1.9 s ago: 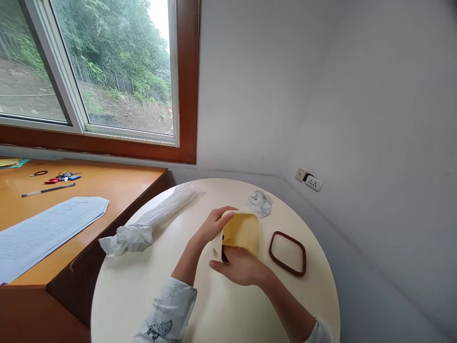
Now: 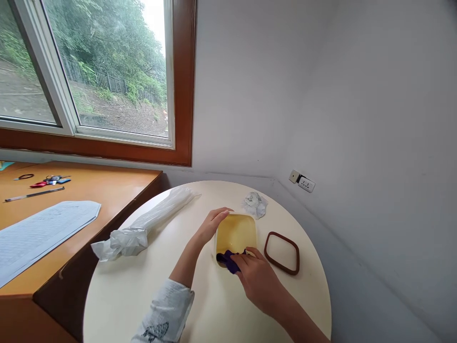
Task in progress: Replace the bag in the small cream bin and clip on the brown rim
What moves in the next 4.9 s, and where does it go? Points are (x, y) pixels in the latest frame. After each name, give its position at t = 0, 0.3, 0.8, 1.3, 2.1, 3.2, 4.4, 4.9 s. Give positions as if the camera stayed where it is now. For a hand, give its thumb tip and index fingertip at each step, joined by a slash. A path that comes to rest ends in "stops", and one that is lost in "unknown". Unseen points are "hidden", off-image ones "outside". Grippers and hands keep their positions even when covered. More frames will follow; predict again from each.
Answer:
small cream bin: (235, 240) (241, 232) (239, 236) (235, 235) (234, 240) (232, 236) (228, 238) (225, 235)
purple cloth: (229, 261) (229, 247) (226, 249) (225, 252) hidden (231, 260) (256, 203) (248, 233)
left hand: (229, 209)/(238, 214) (234, 213)/(239, 204) (239, 221)/(243, 211) (231, 215)/(238, 214) (234, 220)/(240, 218) (225, 208)/(229, 210) (223, 256)/(208, 214) (227, 250)/(208, 215)
right hand: (238, 271)/(227, 260) (234, 257)/(230, 253) (228, 254)/(224, 252) (226, 261)/(223, 262) unknown

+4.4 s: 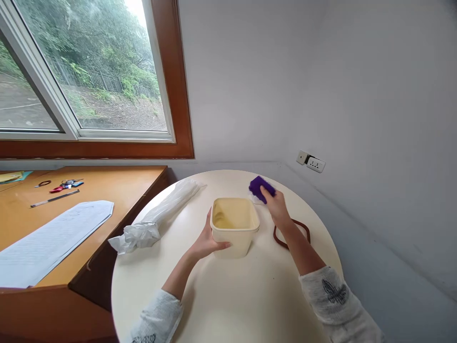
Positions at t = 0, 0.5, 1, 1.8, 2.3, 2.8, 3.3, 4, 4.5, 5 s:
small cream bin: (234, 226) (231, 223) (235, 217) (237, 224) (218, 212) (219, 212) (216, 205) stops
purple cloth: (261, 189) (253, 220) (209, 227) (245, 199) (285, 215) (270, 231) (242, 250) (256, 226) (253, 235) (258, 233)
brown square rim: (292, 234) (292, 234) (292, 234) (292, 234) (292, 234) (292, 234) (264, 239) (245, 250) (243, 252) (253, 258)
left hand: (230, 243)/(212, 204) (234, 237)/(212, 205) (228, 236)/(212, 212) (237, 246)/(215, 211) (230, 229)/(197, 205) (226, 229)/(194, 205) (214, 220)/(192, 205) (209, 218)/(204, 234) (216, 216)/(213, 241) (226, 224)/(234, 246)
right hand: (262, 187)/(258, 186) (255, 230)/(248, 214) (216, 236)/(205, 217) (249, 199)/(241, 195) (287, 211)/(284, 211) (272, 232)/(268, 224) (246, 253)/(236, 244) (260, 227)/(255, 221) (252, 236)/(254, 238) (253, 233)/(253, 235)

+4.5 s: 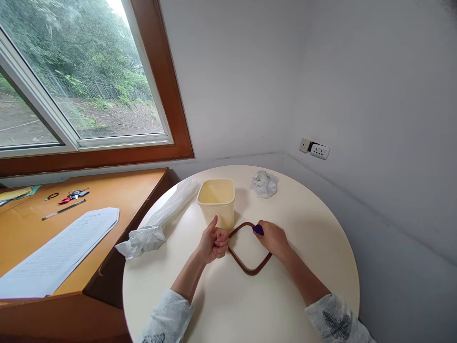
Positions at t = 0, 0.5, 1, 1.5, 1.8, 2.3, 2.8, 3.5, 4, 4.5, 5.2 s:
purple cloth: (258, 230) (262, 228) (267, 220) (243, 232) (242, 236) (258, 223) (258, 226) (255, 226) (257, 227) (246, 234) (249, 233)
brown square rim: (249, 248) (258, 253) (252, 254) (247, 260) (248, 260) (255, 247) (253, 247) (255, 252) (249, 245) (250, 265) (245, 254)
left hand: (218, 214)/(217, 240) (229, 221)/(239, 243) (239, 230)/(241, 242) (231, 223)/(241, 231) (227, 221)/(239, 230) (242, 236)/(255, 236) (237, 230)/(241, 249) (235, 227)/(240, 241) (231, 225)/(234, 234) (237, 229)/(240, 243) (234, 230)/(234, 237)
right hand: (257, 230)/(260, 232) (257, 228)/(258, 230) (266, 214)/(262, 213) (239, 235)/(236, 225) (245, 233)/(237, 225) (262, 223)/(257, 217) (263, 224)/(256, 220) (260, 225)/(252, 222) (263, 227)/(255, 224) (254, 235)/(245, 235) (253, 234)/(245, 233)

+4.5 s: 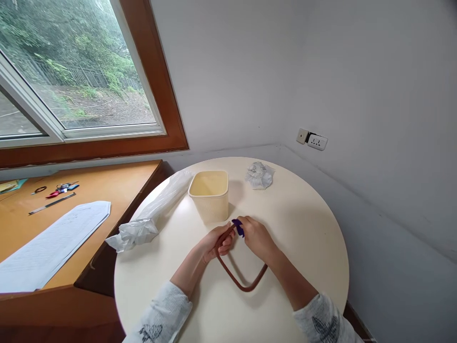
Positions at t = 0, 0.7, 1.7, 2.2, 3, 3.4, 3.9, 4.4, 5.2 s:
purple cloth: (239, 227) (242, 226) (250, 217) (235, 228) (274, 206) (286, 206) (291, 208) (293, 212) (293, 212)
brown square rim: (241, 257) (236, 247) (251, 240) (253, 249) (252, 249) (252, 247) (253, 245) (253, 234) (284, 213)
left hand: (230, 222)/(233, 235) (226, 223)/(226, 229) (230, 227)/(232, 230) (233, 228)/(236, 232) (232, 227)/(236, 231) (233, 227)/(236, 230) (232, 226)/(236, 229) (230, 223)/(236, 223) (231, 226)/(237, 227)
right hand: (247, 227)/(238, 227) (246, 226)/(238, 225) (256, 215)/(247, 210) (241, 225)/(230, 222) (278, 201)/(276, 199) (286, 205)/(296, 194) (295, 202)/(304, 189) (260, 213)/(258, 218) (300, 206)/(302, 201)

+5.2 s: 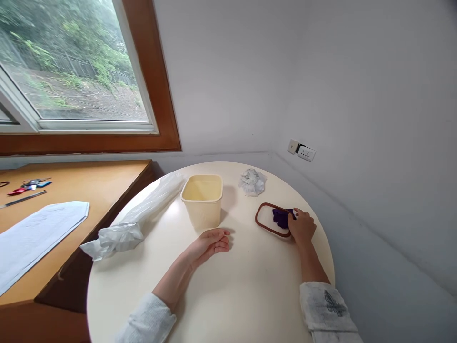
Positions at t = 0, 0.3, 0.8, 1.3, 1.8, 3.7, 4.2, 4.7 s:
small cream bin: (203, 200) (203, 200) (203, 200) (203, 200) (211, 205) (223, 210) stops
long translucent white bin bag: (136, 217) (136, 217) (136, 217) (136, 217) (136, 217) (141, 163) (152, 115) (151, 153)
left hand: (224, 233)/(229, 234) (216, 255)/(218, 258) (157, 210)/(162, 214) (179, 211)/(189, 210) (186, 212)/(197, 213) (129, 161)/(141, 149) (128, 109)/(146, 97) (136, 143)/(159, 134)
right hand: (291, 214)/(293, 209) (289, 213)/(288, 207) (240, 225)/(235, 216) (227, 234)/(226, 211) (232, 230)/(227, 212) (243, 226)/(243, 212) (261, 192)/(265, 178) (245, 190)/(238, 174)

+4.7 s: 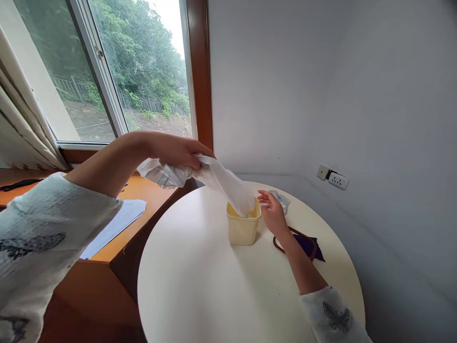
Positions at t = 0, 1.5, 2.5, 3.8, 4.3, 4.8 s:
long translucent white bin bag: (204, 172) (224, 210) (218, 228) (224, 224) (232, 222) (227, 249)
left hand: (196, 165)/(207, 160) (231, 203)/(238, 200) (217, 220)/(224, 222) (215, 204)/(217, 207) (192, 199)/(198, 207) (185, 209)/(191, 220)
right hand: (264, 206)/(259, 192) (247, 209)/(249, 216) (241, 217)/(246, 225) (261, 215)/(260, 214) (289, 219)/(288, 218) (292, 249)/(288, 244)

